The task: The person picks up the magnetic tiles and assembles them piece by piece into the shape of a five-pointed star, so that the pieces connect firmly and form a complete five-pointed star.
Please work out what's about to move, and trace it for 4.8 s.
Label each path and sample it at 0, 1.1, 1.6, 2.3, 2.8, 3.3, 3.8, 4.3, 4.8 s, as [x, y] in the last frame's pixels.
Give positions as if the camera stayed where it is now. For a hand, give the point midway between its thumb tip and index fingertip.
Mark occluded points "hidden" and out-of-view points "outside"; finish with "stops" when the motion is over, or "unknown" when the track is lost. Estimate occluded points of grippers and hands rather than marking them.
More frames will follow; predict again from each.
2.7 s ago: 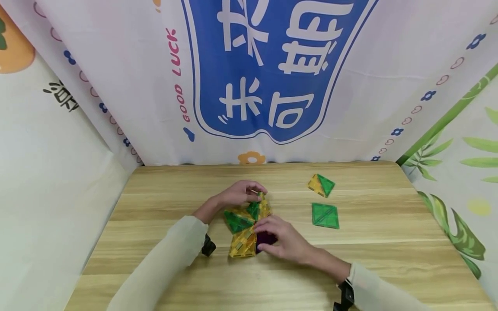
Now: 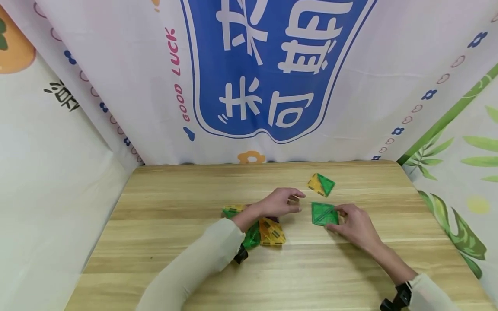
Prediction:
green magnetic tile pair: [324, 214] [312, 212] [310, 213] [292, 200] [266, 195] [256, 196] [255, 199] stops
left hand: [296, 202] [297, 204] [294, 208] [276, 196] [251, 193] [240, 194] [241, 199] [248, 186] [250, 191]
right hand: [323, 216] [306, 214] [304, 215] [290, 199] [266, 193] [255, 193] [253, 195] [262, 213] [269, 235]

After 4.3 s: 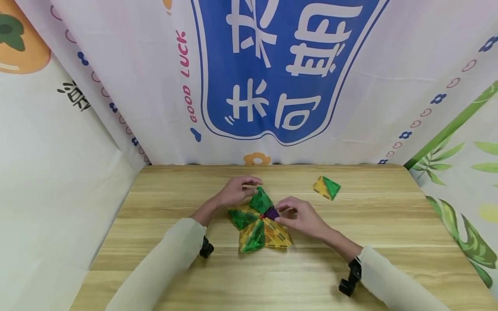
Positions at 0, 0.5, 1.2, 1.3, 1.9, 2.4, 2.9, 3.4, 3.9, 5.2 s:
green magnetic tile pair: [261, 201] [260, 202] [246, 212] [245, 213] [246, 214] hidden hidden hidden hidden hidden
yellow and green magnetic tile pair: [327, 187] [327, 187] [327, 187] [327, 187] [325, 184] [327, 186] [312, 188] [306, 188] [300, 191] [266, 197]
left hand: [253, 187] [255, 192] [236, 207] [236, 208] [271, 186] [287, 181] [294, 184] [291, 184] [283, 187] [251, 188]
right hand: [268, 215] [274, 237] [283, 214] [283, 214] [308, 194] [321, 184] [308, 186] [299, 186] [296, 188] [265, 197]

